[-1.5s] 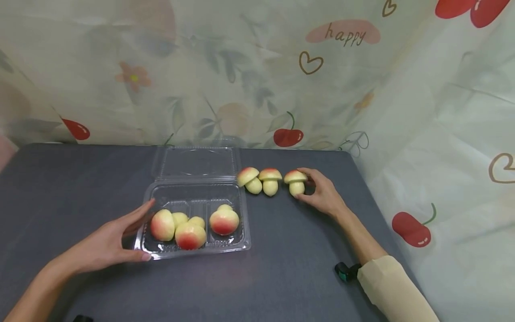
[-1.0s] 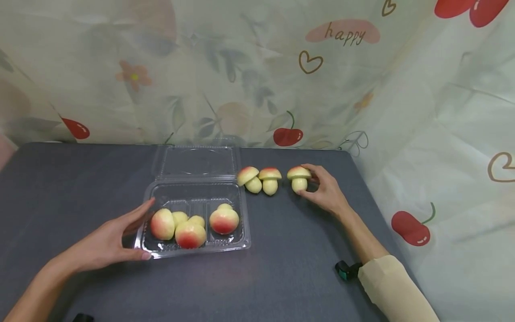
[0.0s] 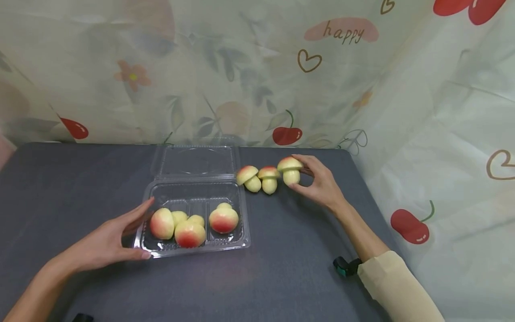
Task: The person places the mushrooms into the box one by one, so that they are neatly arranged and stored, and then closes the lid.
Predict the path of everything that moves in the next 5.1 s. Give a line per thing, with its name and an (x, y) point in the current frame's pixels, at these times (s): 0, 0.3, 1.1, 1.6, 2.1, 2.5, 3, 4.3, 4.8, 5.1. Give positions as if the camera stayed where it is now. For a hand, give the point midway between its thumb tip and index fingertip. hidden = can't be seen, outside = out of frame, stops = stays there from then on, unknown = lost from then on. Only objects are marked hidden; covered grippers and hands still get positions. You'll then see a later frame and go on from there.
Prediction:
yellow mushroom with red cap: (291, 169) (283, 168) (264, 167) (249, 169) (231, 175) (216, 182) (205, 187) (182, 201) (180, 202) (178, 202)
right hand: (290, 172) (283, 169) (266, 168) (251, 170) (232, 176) (219, 183) (208, 188) (187, 200) stops

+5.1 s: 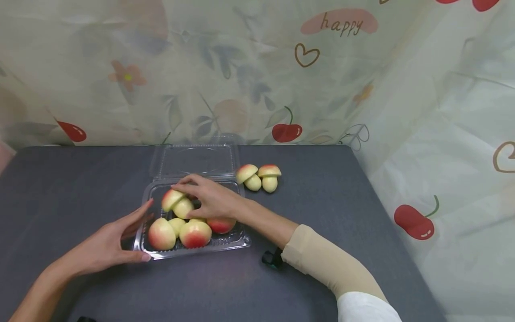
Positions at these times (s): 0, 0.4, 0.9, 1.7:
right hand: (183, 201) (184, 200) (189, 197) (210, 184)

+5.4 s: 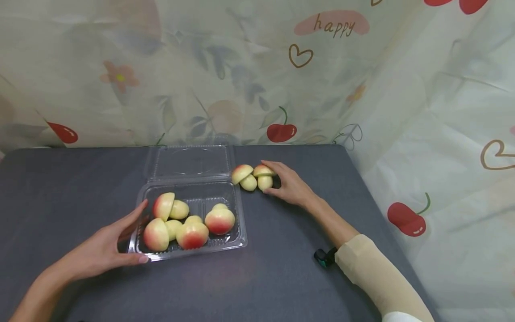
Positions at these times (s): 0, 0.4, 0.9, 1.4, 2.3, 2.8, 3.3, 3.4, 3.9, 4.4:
yellow mushroom with red cap: (264, 176) (267, 175) (270, 174) (271, 173) (265, 172) (256, 175) (247, 177) (245, 178) (233, 181) (221, 184)
right hand: (263, 176) (266, 175) (268, 175) (269, 173) (263, 173) (255, 175) (247, 177) (245, 177) (234, 182) (224, 185)

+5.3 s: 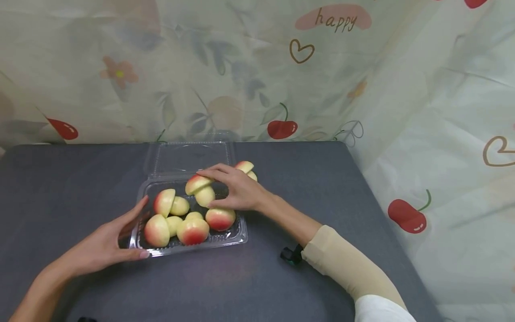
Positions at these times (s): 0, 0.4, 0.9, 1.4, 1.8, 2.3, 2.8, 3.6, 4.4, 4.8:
right hand: (205, 189) (202, 193) (199, 195) (199, 195) (205, 191) (220, 183) (234, 176) (246, 174) stops

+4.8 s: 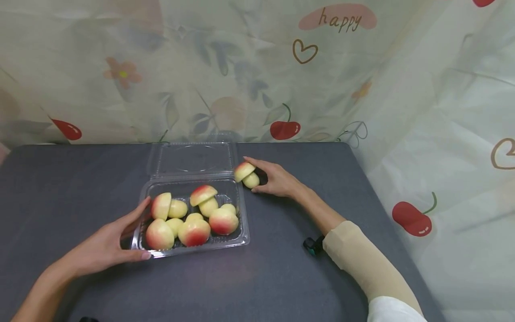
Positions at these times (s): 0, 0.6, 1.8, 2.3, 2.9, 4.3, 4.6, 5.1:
yellow mushroom with red cap: (246, 174) (250, 174) (244, 173) (236, 175) (227, 181) (222, 193) stops
right hand: (249, 174) (252, 174) (246, 174) (238, 176) (229, 183) (227, 192) stops

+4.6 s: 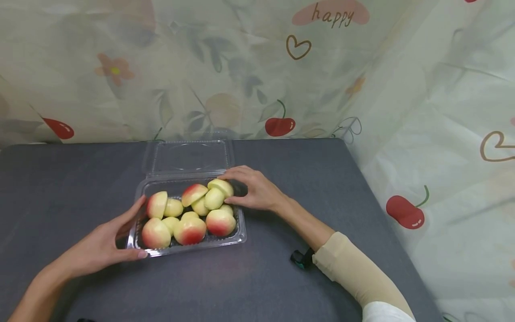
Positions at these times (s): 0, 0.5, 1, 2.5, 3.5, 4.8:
clear plastic box's hinged lid: (188, 157) (188, 157) (188, 157) (188, 157) (189, 151) (186, 136)
right hand: (223, 190) (225, 188) (229, 182) (233, 163) (231, 161) (233, 156)

